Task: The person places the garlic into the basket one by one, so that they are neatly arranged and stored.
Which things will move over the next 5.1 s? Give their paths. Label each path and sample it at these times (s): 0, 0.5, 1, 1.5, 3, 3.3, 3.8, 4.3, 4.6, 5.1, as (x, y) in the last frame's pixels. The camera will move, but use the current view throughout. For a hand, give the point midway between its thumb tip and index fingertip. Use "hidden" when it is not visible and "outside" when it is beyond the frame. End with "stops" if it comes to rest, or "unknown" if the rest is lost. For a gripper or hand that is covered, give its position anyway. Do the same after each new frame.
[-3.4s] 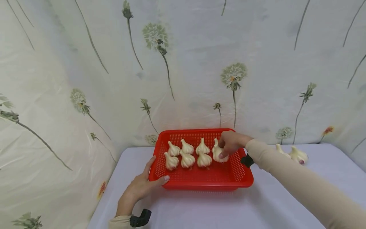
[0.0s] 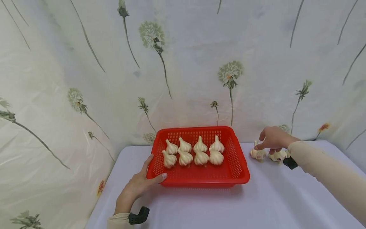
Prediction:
white garlic bulb: (258, 153) (257, 152) (257, 152) (257, 152) (237, 130) (223, 135) (197, 146) (181, 158) (176, 163) (172, 170)
right hand: (262, 145) (261, 152) (261, 155) (261, 154) (241, 133) (228, 136) (204, 145) (188, 155) (183, 161) (178, 168)

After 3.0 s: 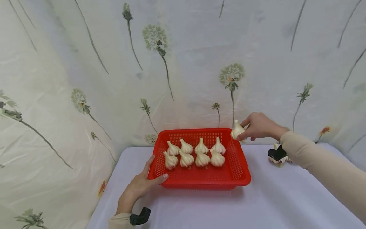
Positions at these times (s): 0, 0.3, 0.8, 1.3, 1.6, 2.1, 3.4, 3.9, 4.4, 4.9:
white garlic bulb: (238, 132) (225, 136) (199, 148) (183, 159) (178, 165) (174, 172) (172, 174) stops
right hand: (242, 135) (229, 137) (205, 147) (189, 156) (184, 162) (179, 169) (178, 172) (180, 168) (196, 153) (235, 143)

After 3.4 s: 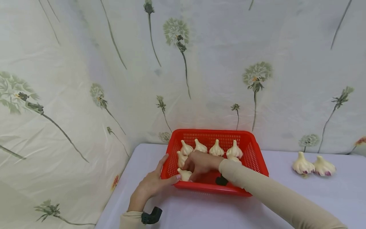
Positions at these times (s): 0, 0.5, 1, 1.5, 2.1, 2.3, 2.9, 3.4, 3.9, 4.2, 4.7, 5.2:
white garlic bulb: (303, 165) (303, 165) (303, 165) (303, 165) (303, 165) (309, 165) (307, 165) (305, 166) (305, 161) (300, 155) (283, 149) (263, 147)
right hand: (191, 174) (194, 170) (212, 156) (255, 148) (305, 164) (310, 167) (307, 167) (306, 167) (303, 163) (299, 157) (284, 148) (265, 146)

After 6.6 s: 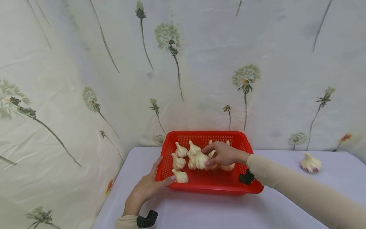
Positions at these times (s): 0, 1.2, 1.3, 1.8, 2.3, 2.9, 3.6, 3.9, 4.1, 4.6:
white garlic bulb: (202, 160) (196, 177) stops
right hand: (208, 157) (201, 173) (201, 173) (203, 175) (204, 173) (242, 151) (311, 154) (328, 155) (326, 156) (315, 160)

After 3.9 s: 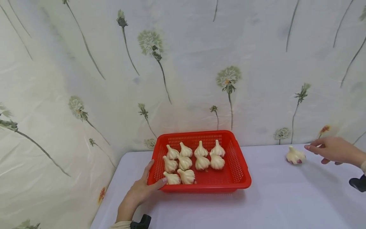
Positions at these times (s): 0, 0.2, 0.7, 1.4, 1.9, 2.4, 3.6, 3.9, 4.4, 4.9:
white garlic bulb: (296, 156) (296, 156) (295, 156) (296, 156) (297, 149) (274, 138) (214, 151) (208, 163) (205, 174) (204, 176)
right hand: (310, 148) (309, 148) (299, 153) (300, 153) (302, 147) (279, 136) (221, 150) (213, 160) (209, 171) (208, 173)

